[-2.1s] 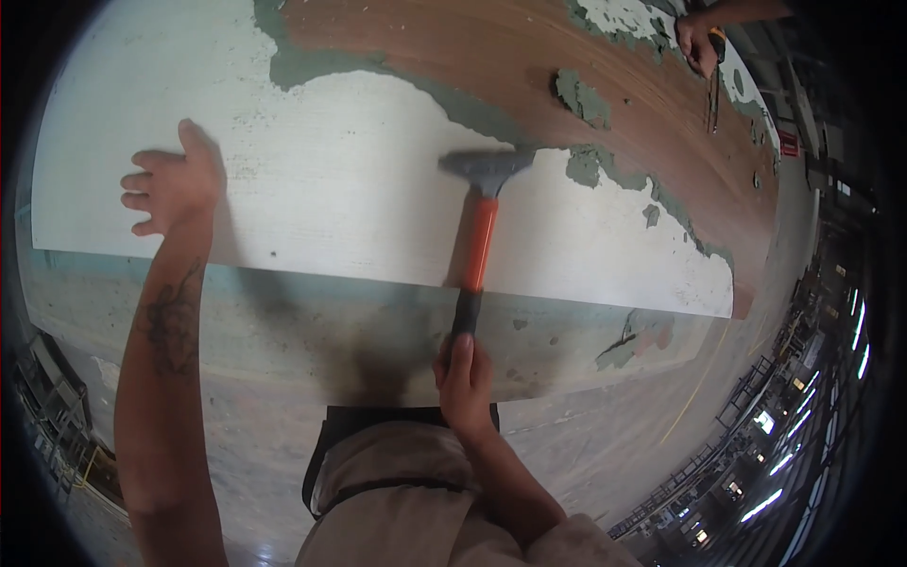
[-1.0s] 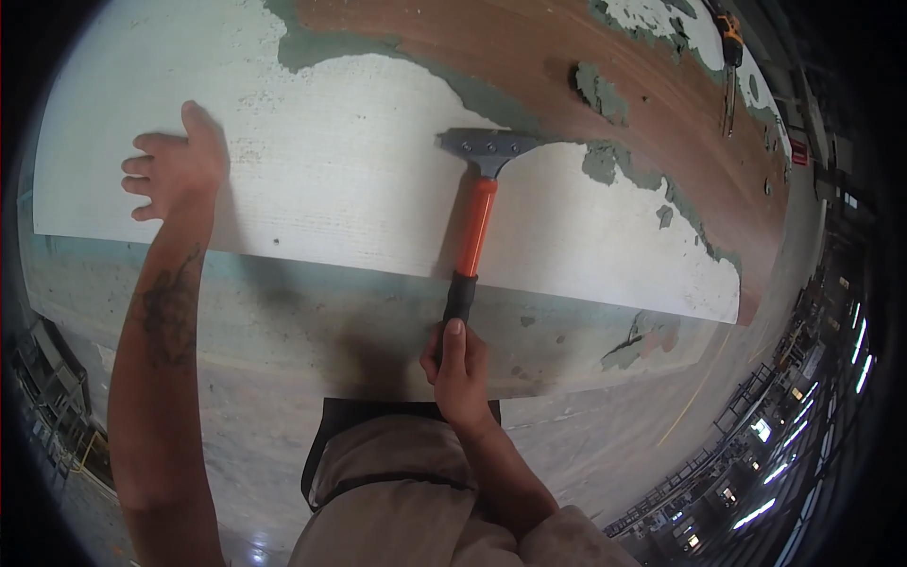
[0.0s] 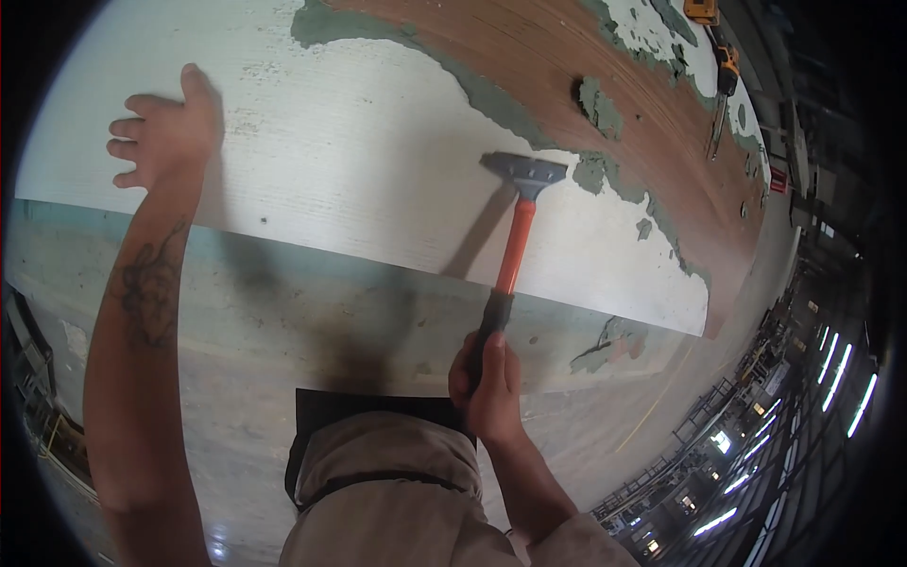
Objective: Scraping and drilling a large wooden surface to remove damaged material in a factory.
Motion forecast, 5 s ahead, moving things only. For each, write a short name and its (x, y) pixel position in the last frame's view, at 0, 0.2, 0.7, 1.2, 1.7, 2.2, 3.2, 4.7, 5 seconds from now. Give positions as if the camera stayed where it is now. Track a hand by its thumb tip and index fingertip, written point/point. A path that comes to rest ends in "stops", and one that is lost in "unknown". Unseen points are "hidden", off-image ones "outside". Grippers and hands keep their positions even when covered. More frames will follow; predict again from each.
orange-handled scraper: (513, 252) (510, 240) (498, 234) (492, 231) (516, 240) (499, 254) (458, 229) (479, 256) (468, 252)
right hand: (503, 331)/(465, 353) (493, 316)/(456, 338) (466, 305)/(431, 333) (455, 296)/(419, 315) (502, 310)/(464, 329) (523, 310)/(486, 344) (453, 289)/(407, 318) (497, 310)/(472, 353) (483, 312)/(442, 348)

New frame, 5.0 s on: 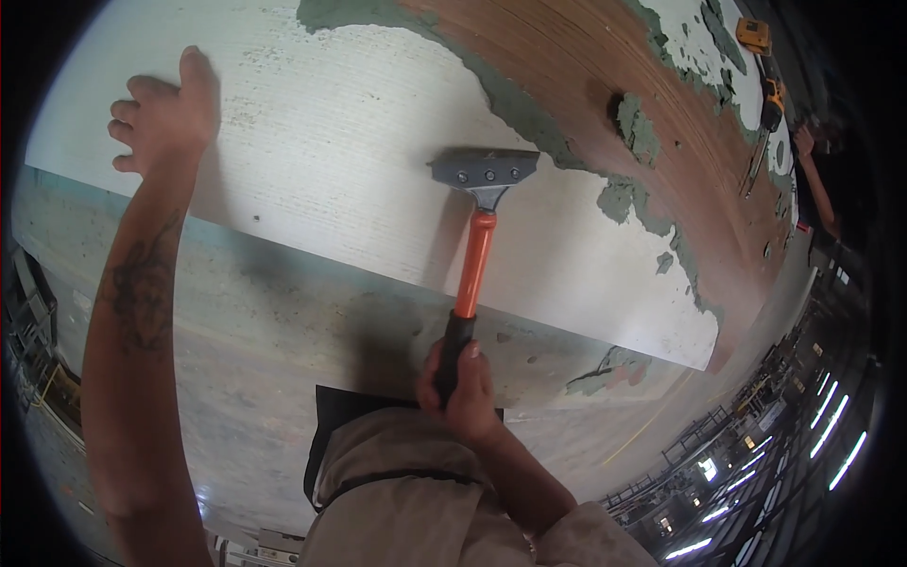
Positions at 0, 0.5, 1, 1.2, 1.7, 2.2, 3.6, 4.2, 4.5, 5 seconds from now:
orange-handled scraper: (473, 266) (454, 258) (449, 237) (463, 236) (462, 246) (454, 245) (407, 248) (403, 248) (403, 248) (393, 196)
left hand: (196, 53)/(138, 88) (195, 57)/(141, 89) (190, 58)/(129, 91) (208, 50)/(140, 82) (206, 49)/(137, 82) (208, 49)/(140, 81) (303, 108)/(285, 24) (288, 89)/(270, 12) (288, 84)/(273, 13) (292, 93)/(279, 17)
right hand: (480, 334)/(434, 362) (438, 334)/(387, 352) (415, 295)/(361, 311) (416, 276)/(356, 293) (412, 274)/(351, 297) (428, 290)/(377, 284) (380, 314)/(385, 285) (279, 393)/(358, 373) (277, 349)/(356, 340) (280, 228)/(346, 256)

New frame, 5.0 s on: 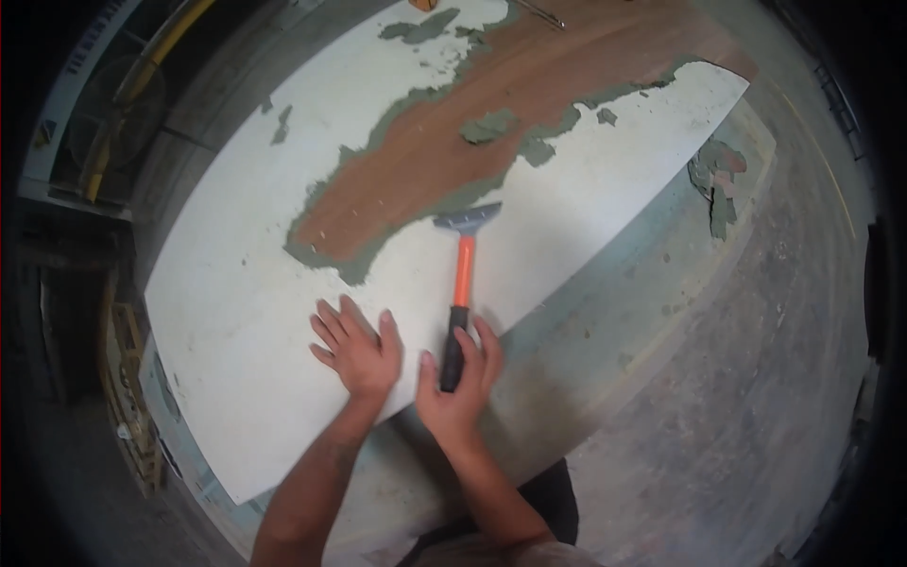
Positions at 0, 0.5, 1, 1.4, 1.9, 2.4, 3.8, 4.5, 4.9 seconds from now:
orange-handled scraper: (462, 289) (462, 288) (521, 279) (537, 275) (544, 271) (503, 229) (427, 327) (432, 326) (440, 342)
left hand: (386, 316)/(338, 299) (385, 317)/(337, 299) (269, 228)/(276, 237) (271, 226)/(281, 239) (282, 217)/(292, 227) (310, 197)/(298, 201) (267, 400)/(249, 406) stops
right hand: (440, 357)/(478, 332) (464, 339)/(456, 337) (534, 338)/(521, 373) (543, 310)/(535, 361) (541, 307)/(541, 360) (542, 262)/(516, 288) (475, 357)/(452, 325) (471, 361)/(458, 398) (454, 370)/(464, 391)

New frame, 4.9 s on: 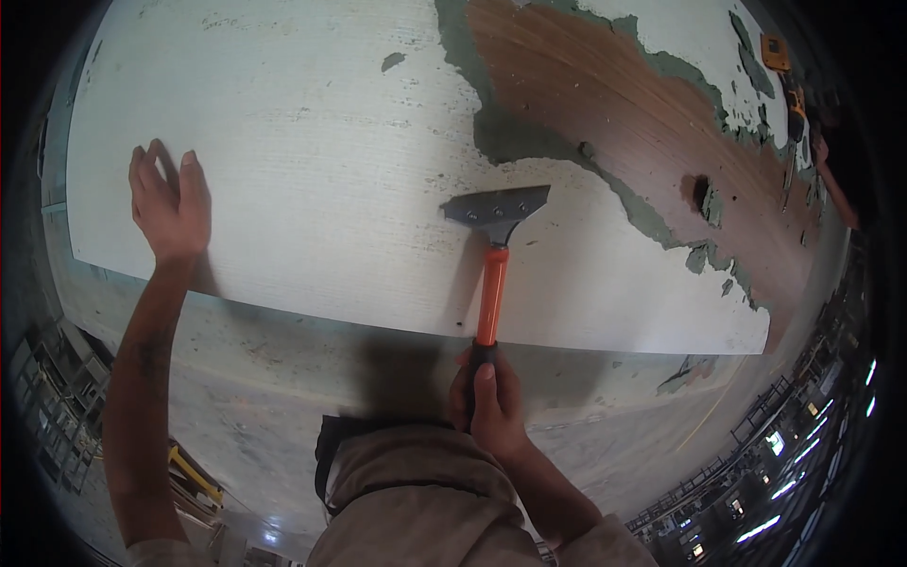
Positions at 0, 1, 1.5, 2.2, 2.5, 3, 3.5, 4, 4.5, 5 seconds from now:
orange-handled scraper: (490, 301) (476, 284) (430, 273) (453, 273) (463, 270) (452, 266) (435, 257) (412, 272) (399, 324) (408, 314)
left hand: (189, 154)/(154, 143) (209, 142)/(169, 128) (210, 146)/(168, 132) (212, 138)/(172, 125) (209, 143)/(167, 129) (201, 158)/(158, 140) (198, 156)/(156, 137) (178, 181)/(150, 155) stops
right hand: (490, 356)/(463, 361) (487, 318)/(455, 349) (429, 299)/(407, 337) (444, 332)/(425, 340) (456, 330)/(445, 346) (431, 336)/(419, 356) (417, 328)/(404, 347) (397, 333)/(375, 344) (381, 352)/(378, 349) (393, 350)/(390, 360)

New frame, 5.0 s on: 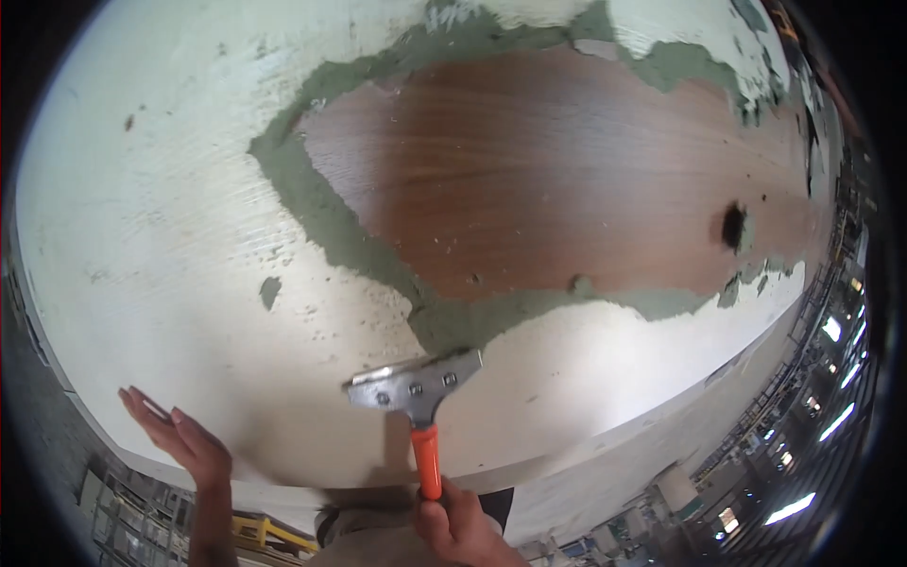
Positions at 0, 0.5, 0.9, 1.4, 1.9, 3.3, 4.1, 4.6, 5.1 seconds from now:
orange-handled scraper: (427, 454) (502, 410) (532, 384) (536, 370) (542, 378) (581, 500) (512, 499) (538, 495) (547, 490)
left hand: (173, 407)/(130, 388) (187, 366)/(140, 362) (182, 364)/(135, 361) (177, 373)/(134, 368) (175, 369)/(133, 364) (404, 267)/(402, 248) (411, 269)/(403, 251) (384, 155)/(363, 126) (422, 105)/(325, 44)
right hand: (422, 503)/(425, 492) (514, 447)/(523, 439) (542, 414)/(562, 402) (562, 397)/(565, 382) (566, 404)/(567, 388) (571, 515)/(563, 517) (510, 504)/(497, 510) (531, 501)/(517, 504) (543, 495)/(528, 499)

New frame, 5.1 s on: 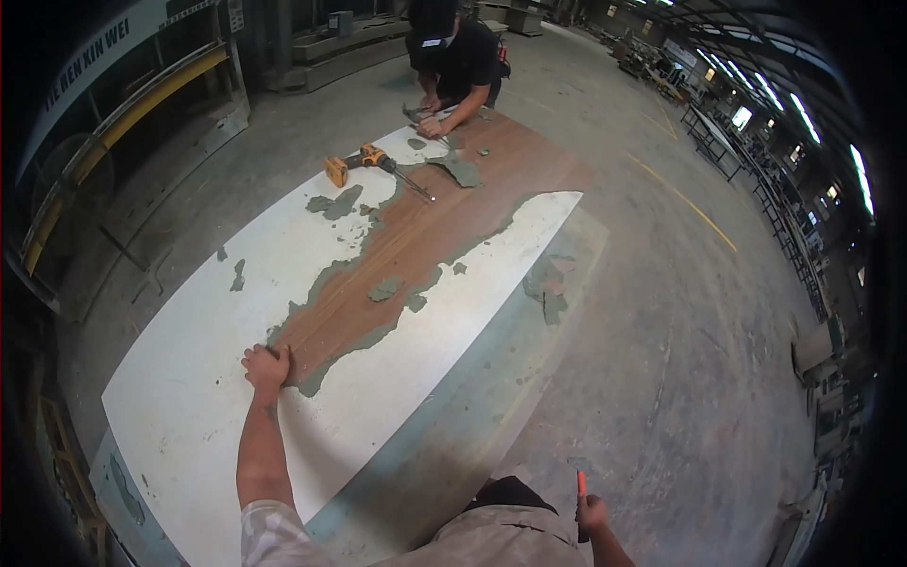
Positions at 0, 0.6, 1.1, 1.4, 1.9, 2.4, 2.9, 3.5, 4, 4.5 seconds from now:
orange-handled scraper: (581, 489) (578, 491) (580, 447) (547, 444) (495, 441) (496, 428) (492, 425) (452, 355) (435, 360) (435, 363)
left hand: (286, 350)/(259, 349) (278, 343)/(257, 352) (289, 346)/(268, 351) (285, 343)/(261, 354) (283, 341)/(263, 353) (274, 354)/(251, 360) stops
right hand: (580, 494)/(578, 509) (573, 497)/(577, 508) (580, 456)/(583, 467) (547, 455)/(555, 459) (497, 455)/(504, 455) (502, 436)/(509, 432) (505, 431)/(509, 423) (464, 351)/(472, 361) (437, 361)/(452, 374) (472, 376)/(473, 385)

